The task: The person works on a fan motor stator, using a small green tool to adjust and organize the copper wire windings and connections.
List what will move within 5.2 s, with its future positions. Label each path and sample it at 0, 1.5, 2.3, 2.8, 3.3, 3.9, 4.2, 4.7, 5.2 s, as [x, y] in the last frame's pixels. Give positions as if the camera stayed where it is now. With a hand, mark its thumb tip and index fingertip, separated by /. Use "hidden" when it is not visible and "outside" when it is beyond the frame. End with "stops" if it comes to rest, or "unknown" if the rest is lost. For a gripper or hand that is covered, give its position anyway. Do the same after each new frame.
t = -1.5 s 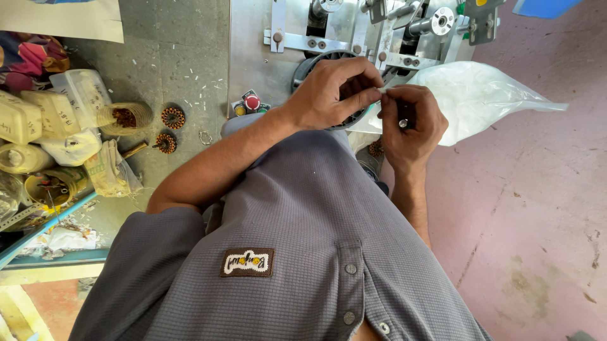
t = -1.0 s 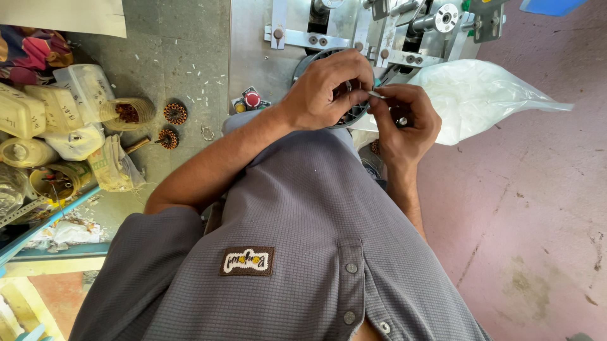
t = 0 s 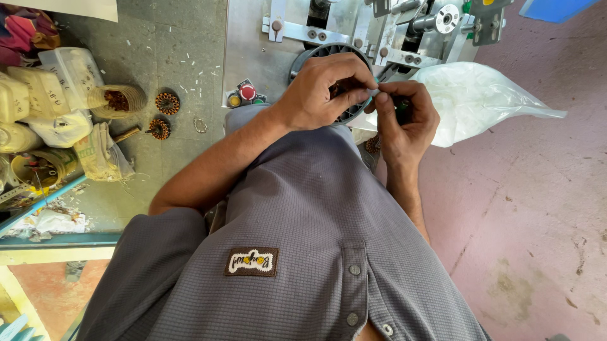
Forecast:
copper-wound fan stator: hidden [350, 90] [353, 93] [354, 94] [353, 95] [351, 92] [353, 92] [361, 88] [363, 90]
small green screwdriver: [402, 107] [388, 123] [382, 122] hidden hidden [406, 93] [415, 100] [393, 118] [391, 107]
small white insulation piece: [374, 92] [363, 99] [362, 94] [362, 95] hidden hidden hidden hidden hidden
left hand: [371, 94]/[370, 88] [340, 97]/[369, 77] [353, 93]/[369, 77] [350, 95]/[366, 78] [349, 102]/[365, 80] [347, 129]/[379, 64] [354, 122]/[374, 82] [355, 91]/[379, 68] [357, 96]/[374, 77]
right hand: [379, 92]/[384, 89] [365, 103]/[373, 101] [364, 99]/[367, 97] [367, 101]/[371, 92] [361, 97]/[369, 89] [402, 92]/[420, 66] [422, 97]/[435, 94] [377, 109]/[407, 122] [379, 100]/[402, 97]

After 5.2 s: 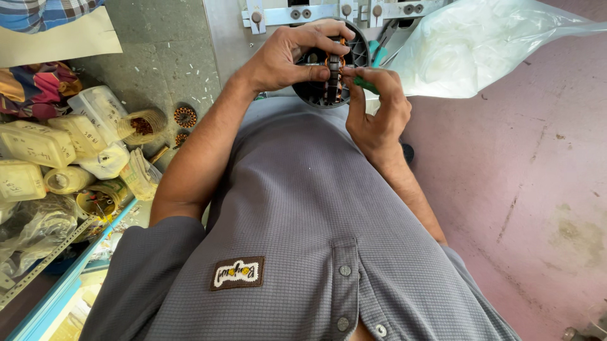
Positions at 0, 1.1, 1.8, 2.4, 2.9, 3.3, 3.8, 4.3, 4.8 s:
small green screwdriver: [363, 84] [388, 56] hidden hidden hidden [395, 68] [384, 54] [360, 65] [374, 64]
left hand: [327, 80]/[342, 53] [334, 80]/[346, 46] [331, 77]/[340, 49] [329, 75]/[339, 47] [328, 73]/[337, 46] [333, 73]/[343, 45] [330, 73]/[333, 53] [329, 74]/[329, 70] [330, 74]/[327, 69]
right hand: [351, 78]/[369, 72] [369, 59]/[399, 39] unknown

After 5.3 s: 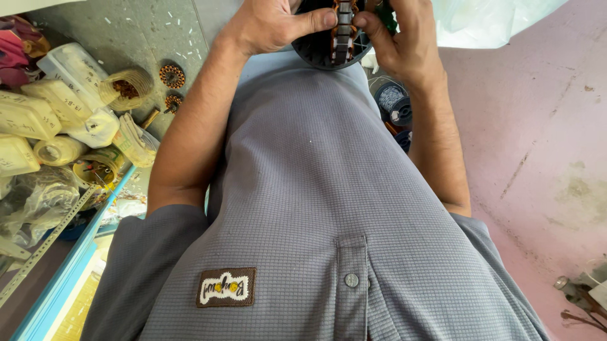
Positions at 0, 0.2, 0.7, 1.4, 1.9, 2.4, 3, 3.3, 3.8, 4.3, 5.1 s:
copper-wound fan stator: [343, 28] [346, 27] [352, 20] [358, 27] [355, 31] [344, 31] [348, 29] [347, 30] [345, 32] [351, 7] [351, 7]
small green screwdriver: [388, 17] hidden hidden hidden hidden hidden hidden hidden [508, 24] [461, 47] [398, 66]
small white insulation piece: hidden hidden hidden hidden hidden hidden hidden hidden hidden [410, 33] [360, 53]
left hand: [331, 22]/[330, 11] [334, 19]/[335, 5] [337, 15]/outside [346, 24]/outside [341, 29]/outside [336, 31]/outside [336, 28]/outside [336, 28]/outside [337, 28]/outside [363, 49]/[368, 20] [343, 45]/[351, 40]
right hand: [357, 13]/[371, 10] [358, 11]/outside outside [469, 10]/outside [490, 5]/[490, 2] [483, 13]/[478, 6] [481, 10]/outside [480, 9]/outside [493, 8]/[501, 1] [433, 27]/[434, 17] [374, 45]/[376, 40]

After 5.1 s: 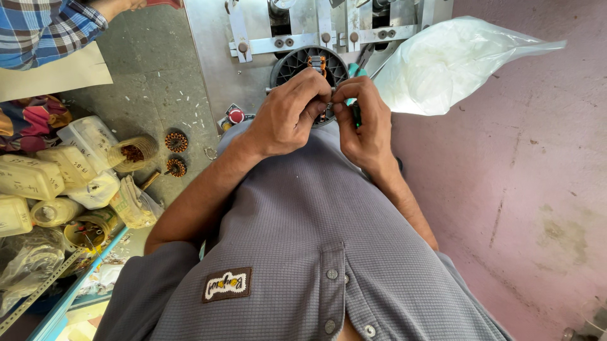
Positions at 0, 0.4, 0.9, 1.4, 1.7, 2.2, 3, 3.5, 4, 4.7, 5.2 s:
copper-wound fan stator: [318, 72] [318, 72] [318, 72] [321, 86] [320, 94] [318, 98] [313, 100] [317, 98] [307, 96] [311, 98] [306, 98]
small green screwdriver: [357, 114] [357, 115] [357, 116] [357, 117] [353, 120] hidden hidden hidden [374, 80] [337, 81] [329, 82]
small white insulation piece: [330, 106] [328, 95] [330, 96] [333, 95] [331, 98] [329, 94] [327, 100] hidden hidden hidden hidden
left hand: [318, 102]/[322, 98] [325, 97]/[323, 87] [325, 98]/[323, 90] [313, 93]/[324, 57] [316, 100]/[331, 76] [317, 97]/[330, 87] [315, 109]/[329, 81] [316, 110]/[330, 69] [310, 101]/[319, 79] [312, 100]/[322, 69] [309, 105]/[317, 72]
right hand: [339, 101]/[339, 97] [335, 96]/[339, 91] [332, 98]/[337, 93] [336, 98]/[340, 93] [333, 102]/[339, 100] [330, 101]/[331, 100] [331, 102]/[333, 92] [330, 95]/[338, 86] [367, 83]/[379, 54] [324, 85]/[344, 54] [320, 87]/[331, 53]

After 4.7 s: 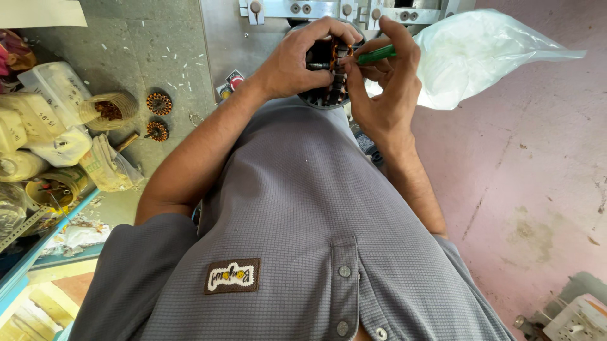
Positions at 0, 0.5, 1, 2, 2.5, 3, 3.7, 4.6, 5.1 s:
small green screwdriver: [371, 56] [365, 56] [390, 69] [374, 93] [374, 89] [392, 84] [394, 76] [442, 83] [459, 86]
left hand: [332, 74]/[350, 41] [328, 80]/[344, 43] [337, 110]/[352, 48] [334, 78]/[349, 62] [336, 83]/[350, 64] [332, 74]/[350, 63] [336, 72]/[355, 36] [327, 49]/[349, 28] [330, 53]/[336, 34]
right hand: [353, 59]/[388, 25] [349, 60]/[379, 21] [369, 70]/[415, 44] [360, 89]/[389, 102] [358, 84]/[385, 94] [372, 79]/[403, 79] [377, 69]/[409, 67] [433, 67]/[435, 62] [457, 71]/[458, 68]

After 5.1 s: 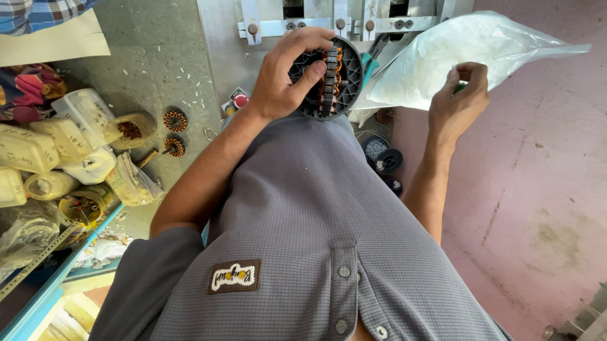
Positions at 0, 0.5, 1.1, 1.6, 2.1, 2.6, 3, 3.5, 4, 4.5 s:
copper-wound fan stator: [330, 81] [337, 76] [336, 73] [338, 52] [338, 52] [338, 52] [338, 52] [338, 52] [334, 79] [333, 81]
small green screwdriver: [459, 88] [456, 88] [466, 89] [395, 110] [391, 108] [371, 105] [384, 104] [367, 113] [366, 113] [359, 107]
small white insulation piece: hidden hidden hidden [357, 88] [352, 88] [348, 84] [346, 82] [344, 82] stops
left hand: [323, 65]/[328, 47] [334, 70]/[335, 57] [338, 72]/[339, 59] [356, 90]/[355, 79] [348, 84]/[347, 80] [342, 86]/[341, 85] [342, 85]/[340, 77] [337, 81]/[340, 76] [327, 85]/[346, 55] [330, 79]/[345, 65]
right hand: [455, 73]/[456, 70] [445, 81]/[446, 77] [446, 75]/[450, 67] [365, 90]/[369, 84] [355, 93]/[362, 87] [354, 87]/[358, 83] [353, 84]/[357, 79] [348, 82]/[354, 78] [347, 87]/[352, 86] [344, 88]/[346, 85]

